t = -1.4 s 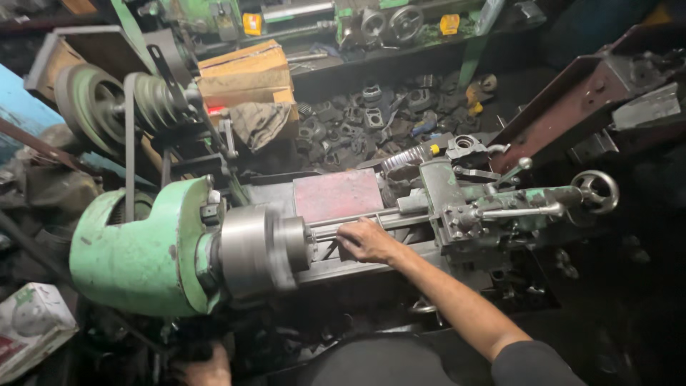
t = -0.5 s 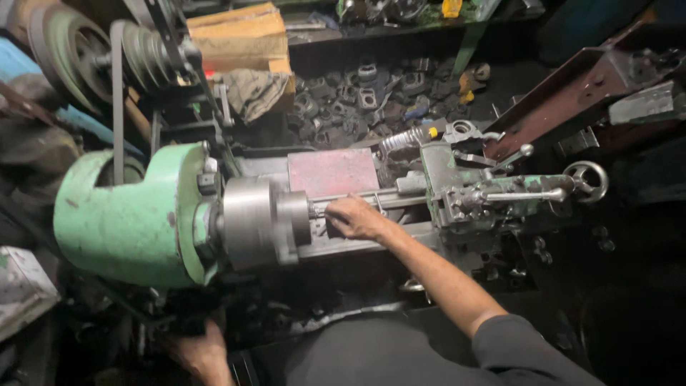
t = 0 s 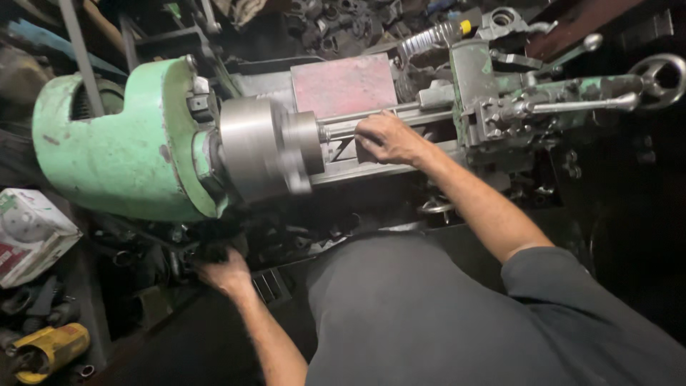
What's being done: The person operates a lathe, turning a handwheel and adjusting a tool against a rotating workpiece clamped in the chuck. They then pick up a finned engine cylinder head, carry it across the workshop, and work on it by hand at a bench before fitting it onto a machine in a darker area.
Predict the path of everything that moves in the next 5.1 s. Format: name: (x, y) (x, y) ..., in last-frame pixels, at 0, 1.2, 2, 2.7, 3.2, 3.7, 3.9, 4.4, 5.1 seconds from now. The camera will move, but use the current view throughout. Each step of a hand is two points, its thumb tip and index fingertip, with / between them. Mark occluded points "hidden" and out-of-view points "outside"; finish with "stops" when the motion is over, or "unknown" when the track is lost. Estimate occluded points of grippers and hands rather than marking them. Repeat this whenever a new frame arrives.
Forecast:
small piece of emery cloth: (363, 149) (362, 153) (350, 156) (370, 153) (351, 155) (364, 152) (378, 153) (348, 223) (329, 240)
left hand: (228, 247)/(197, 254) (230, 250)/(193, 259) (227, 247)/(187, 259) (238, 250)/(199, 264) (233, 246)/(195, 259) (237, 252)/(197, 263) (240, 252)/(201, 265) (185, 275)/(175, 273) (173, 273)/(153, 270)
right hand: (360, 143)/(362, 137) (359, 147)/(359, 143) (349, 149)/(346, 144) (365, 146)/(365, 142) (348, 146)/(345, 141) (361, 141)/(361, 139) (375, 148)/(375, 145) (343, 211)/(349, 212) (346, 244)/(340, 246)

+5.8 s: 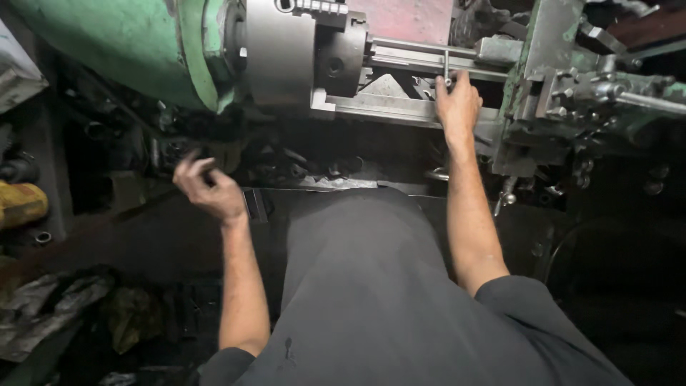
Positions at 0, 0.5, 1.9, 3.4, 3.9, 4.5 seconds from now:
steel engine valve: (372, 58) (372, 58) hidden (434, 60) (401, 139) (368, 209)
T-handle chuck key: (447, 75) (432, 52) outside (417, 92) hidden hidden
round steel lathe chuck: (302, 51) (310, 40) stops
left hand: (211, 169)/(210, 161) outside outside (412, 132)/(423, 118) (328, 157)/(321, 146) (347, 324)/(347, 312)
right hand: (440, 79)/(452, 79) (420, 60)/(434, 52) (349, 3)/outside (433, 63)/(433, 59) (404, 152)/(399, 147) (363, 211)/(365, 215)

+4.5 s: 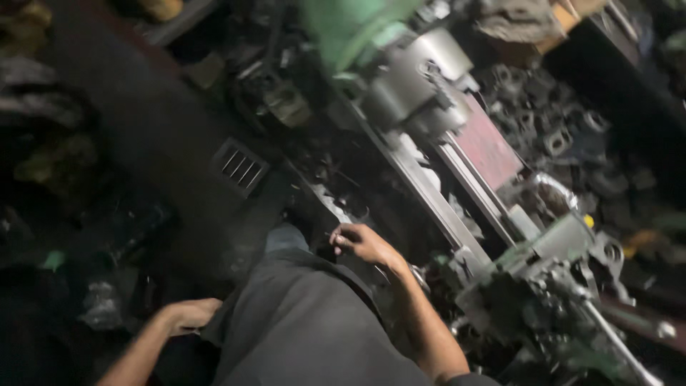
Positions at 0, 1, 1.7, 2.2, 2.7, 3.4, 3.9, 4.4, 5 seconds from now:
steel engine valve: (338, 241) hidden outside outside hidden hidden hidden hidden hidden
left hand: (225, 322)/(233, 315) (108, 286)/(111, 279) outside outside outside outside unknown
right hand: (335, 237)/(332, 242) (75, 285)/(71, 287) outside outside outside outside outside outside outside

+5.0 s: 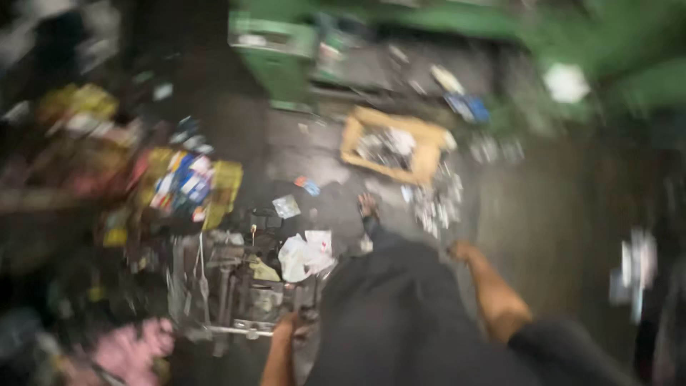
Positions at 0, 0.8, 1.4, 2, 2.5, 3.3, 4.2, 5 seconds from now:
left hand: (315, 310)/(316, 309) (170, 189)/(174, 190) (87, 50)/(87, 48) outside outside outside outside outside
right hand: (435, 245)/(438, 247) (210, 146)/(201, 146) outside outside outside outside outside outside

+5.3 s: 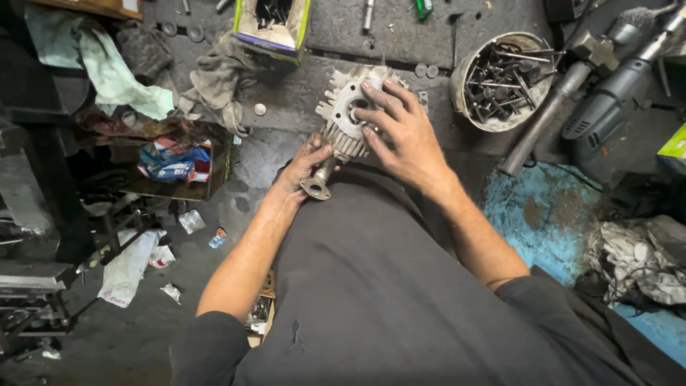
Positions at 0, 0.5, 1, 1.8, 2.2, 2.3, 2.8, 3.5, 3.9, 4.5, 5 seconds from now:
steel engine valve: (356, 114) (357, 113) (358, 113) (358, 111) (358, 110) (360, 109) (411, 96) (369, 111) (363, 114) stops
left hand: (330, 149)/(322, 144) (331, 148)/(320, 145) (331, 149)/(319, 142) (332, 148)/(320, 141) (332, 145)/(335, 133) (332, 144)/(333, 134) (331, 151)/(321, 143) (331, 152)/(323, 141) (331, 148)/(335, 138) (332, 144)/(337, 135) (333, 147)/(319, 145)
right hand: (363, 135)/(357, 113) (365, 134)/(361, 115) (358, 125)/(361, 111) (360, 122)/(367, 111) (359, 124)/(363, 113) (364, 120)/(368, 111) (424, 93)/(438, 88) (362, 119)/(376, 111) (363, 132)/(365, 118) (360, 134)/(364, 121) (363, 127)/(364, 114)

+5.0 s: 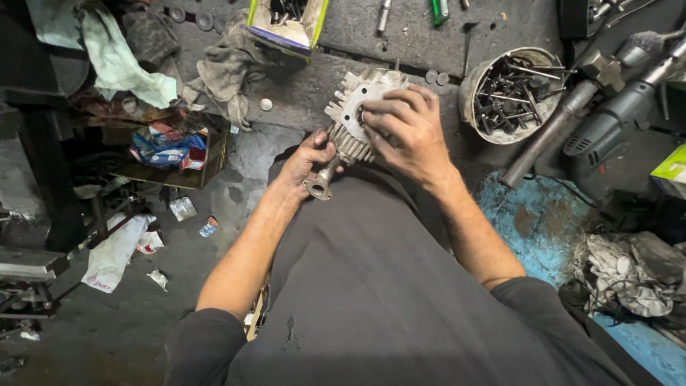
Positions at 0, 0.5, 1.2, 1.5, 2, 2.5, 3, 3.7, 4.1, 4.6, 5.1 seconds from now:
steel engine valve: (364, 117) (366, 121) (367, 119) (366, 119) (362, 120) (364, 120) (363, 121) (363, 122) (364, 118) (411, 46) outside
left hand: (335, 147)/(320, 143) (334, 144)/(329, 141) (335, 146)/(321, 144) (335, 146)/(317, 147) (335, 147)/(322, 145) (337, 149)/(324, 144) (337, 149)/(325, 143) (338, 149)/(324, 145) (336, 149)/(320, 147) (335, 149)/(328, 145) (334, 164)/(324, 140)
right hand: (367, 130)/(370, 117) (363, 135)/(366, 121) (373, 140)/(376, 115) (373, 142)/(371, 122) (365, 132)/(364, 121) (365, 131)/(372, 112) (365, 131)/(373, 122) (365, 129)/(372, 118) (362, 127)/(371, 121) (589, 32)/(614, 31) outside

